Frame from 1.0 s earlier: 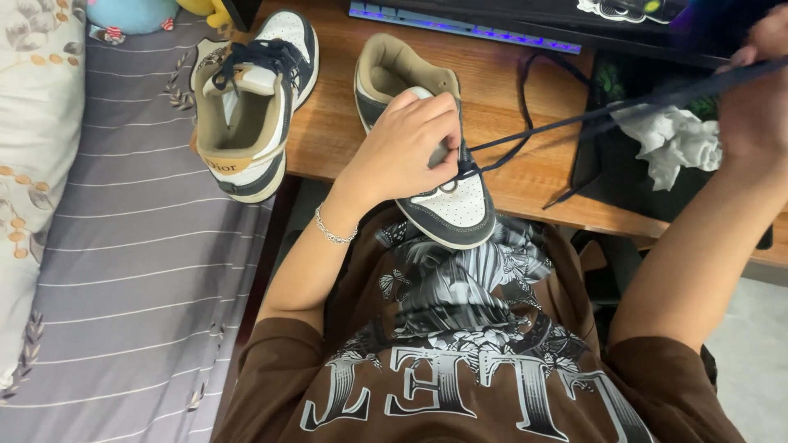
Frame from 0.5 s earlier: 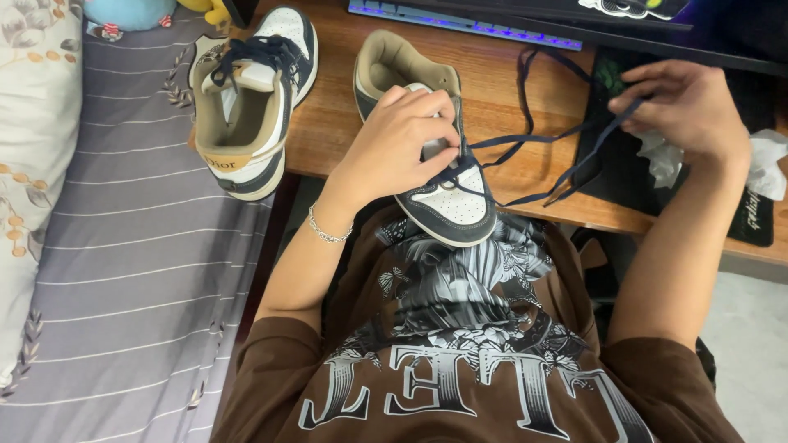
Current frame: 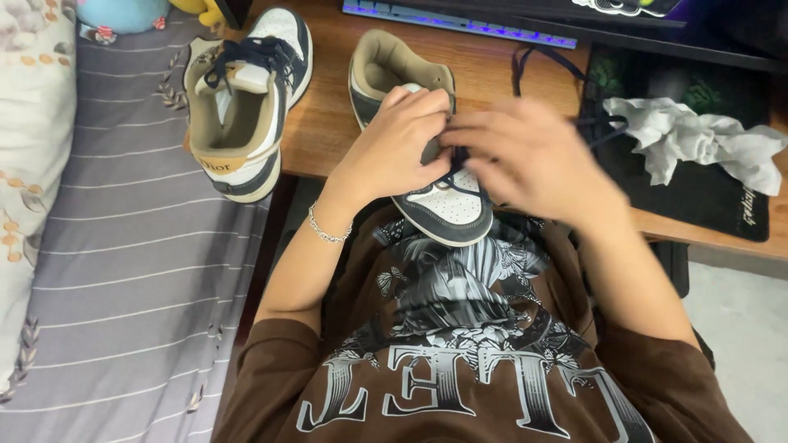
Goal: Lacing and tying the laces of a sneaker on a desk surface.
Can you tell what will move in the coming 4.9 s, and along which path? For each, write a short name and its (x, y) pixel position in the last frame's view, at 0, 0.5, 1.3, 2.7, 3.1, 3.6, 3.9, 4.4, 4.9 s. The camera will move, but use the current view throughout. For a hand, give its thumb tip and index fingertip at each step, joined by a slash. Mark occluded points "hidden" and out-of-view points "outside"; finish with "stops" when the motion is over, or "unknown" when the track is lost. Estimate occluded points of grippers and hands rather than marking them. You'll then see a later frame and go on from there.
navy shoelace: (458, 162) (454, 162) (455, 155) (438, 149) (457, 150) (448, 151) (436, 144) (432, 147) (448, 162)
left hand: (446, 151)/(435, 146) (448, 153)/(431, 150) (443, 146)/(435, 144) (401, 130)/(389, 137) (450, 147)/(442, 146) (434, 151)/(424, 152) (312, 106)/(300, 132) (360, 122)/(366, 99) (445, 145)/(439, 144)
right hand: (468, 163)/(449, 141) (446, 157)/(454, 139) (449, 148)/(461, 138) (468, 149)/(458, 140) (453, 156)/(461, 136) (447, 165)/(462, 140) (460, 167)/(462, 140) (455, 162)/(459, 140) (484, 133)/(461, 133)

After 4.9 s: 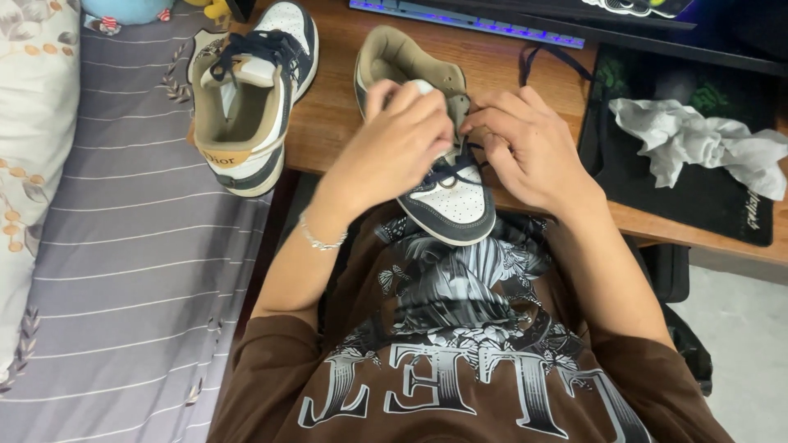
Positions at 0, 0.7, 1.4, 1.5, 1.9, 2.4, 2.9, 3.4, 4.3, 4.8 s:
navy shoelace: (453, 160) (442, 145) (454, 155) (453, 156) (450, 156) (440, 153) (449, 161) (450, 160) (447, 161) (441, 158)
left hand: (451, 143)/(444, 142) (340, 113)/(331, 118) (451, 137)/(439, 128) (449, 140)/(437, 139) (444, 144)/(419, 147) (420, 138)/(391, 143) (431, 149)/(426, 152) (455, 148)/(439, 164) (443, 154)/(430, 156) (431, 161)/(409, 161)
right hand: (491, 131)/(467, 131) (460, 147)/(461, 140) (472, 132)/(458, 129) (467, 134)/(459, 129) (465, 133)/(453, 141) (457, 152)/(453, 145) (461, 148)/(462, 124) (462, 150)/(462, 147) (458, 147)/(449, 120) (459, 146)/(455, 140)

